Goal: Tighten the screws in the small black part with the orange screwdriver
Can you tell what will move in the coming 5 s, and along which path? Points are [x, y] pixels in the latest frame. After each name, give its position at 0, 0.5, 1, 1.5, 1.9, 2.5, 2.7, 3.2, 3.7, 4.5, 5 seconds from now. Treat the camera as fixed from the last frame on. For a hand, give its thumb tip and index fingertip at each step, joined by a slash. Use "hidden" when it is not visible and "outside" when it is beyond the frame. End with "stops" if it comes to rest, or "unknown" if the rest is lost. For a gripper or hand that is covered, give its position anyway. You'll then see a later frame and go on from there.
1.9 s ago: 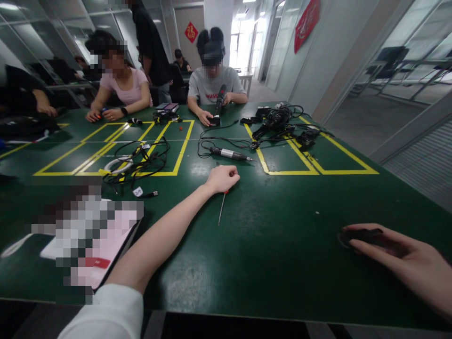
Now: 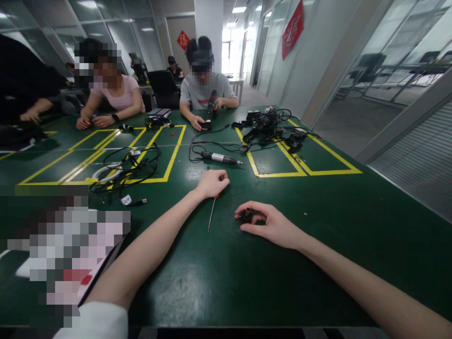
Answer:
orange and black screwdriver: [214, 201] [214, 201] [259, 199] [287, 179] [269, 187] [269, 192] [267, 196] [265, 192] [265, 194] [264, 196] [265, 198]
left hand: [245, 180]/[246, 184] [244, 180]/[246, 184] [294, 152]/[298, 157] [254, 216]/[273, 205] [260, 230]/[270, 222] [263, 237]/[261, 222] [265, 238]/[257, 222] [262, 235]/[255, 221] [263, 235]/[256, 221] [261, 235]/[262, 215] [261, 232]/[260, 218]
right hand: [259, 228]/[255, 216] [260, 231]/[251, 210] [261, 205]/[265, 196] [287, 189]/[283, 186] [275, 198]/[272, 198] [274, 202]/[273, 204] [270, 206]/[274, 205] [272, 201]/[262, 196] [268, 207]/[271, 201] [270, 209]/[270, 206] [273, 209]/[275, 209]

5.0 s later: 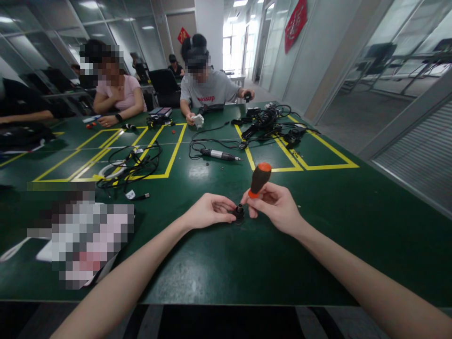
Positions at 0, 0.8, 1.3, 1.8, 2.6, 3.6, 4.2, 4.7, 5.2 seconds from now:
left hand: [257, 223]/[257, 212] [261, 223]/[260, 211] [261, 223]/[259, 212] [262, 223]/[263, 206] [255, 224]/[258, 208] [262, 223]/[260, 209] [262, 224]/[260, 201] [256, 223]/[259, 206] [261, 223]/[257, 213]

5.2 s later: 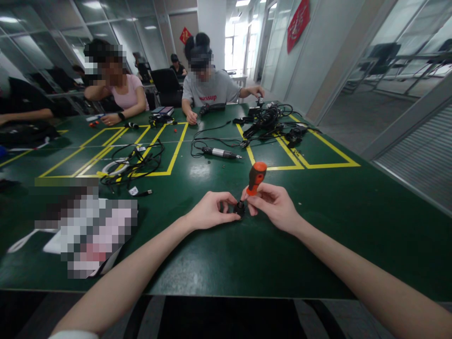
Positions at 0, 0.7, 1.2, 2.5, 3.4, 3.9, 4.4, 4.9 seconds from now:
left hand: [262, 219]/[258, 210] [262, 219]/[258, 209] [263, 218]/[261, 207] [263, 216]/[259, 204] [258, 216]/[261, 199] [259, 216]/[255, 205] [257, 216]/[259, 202] [260, 216]/[254, 206]

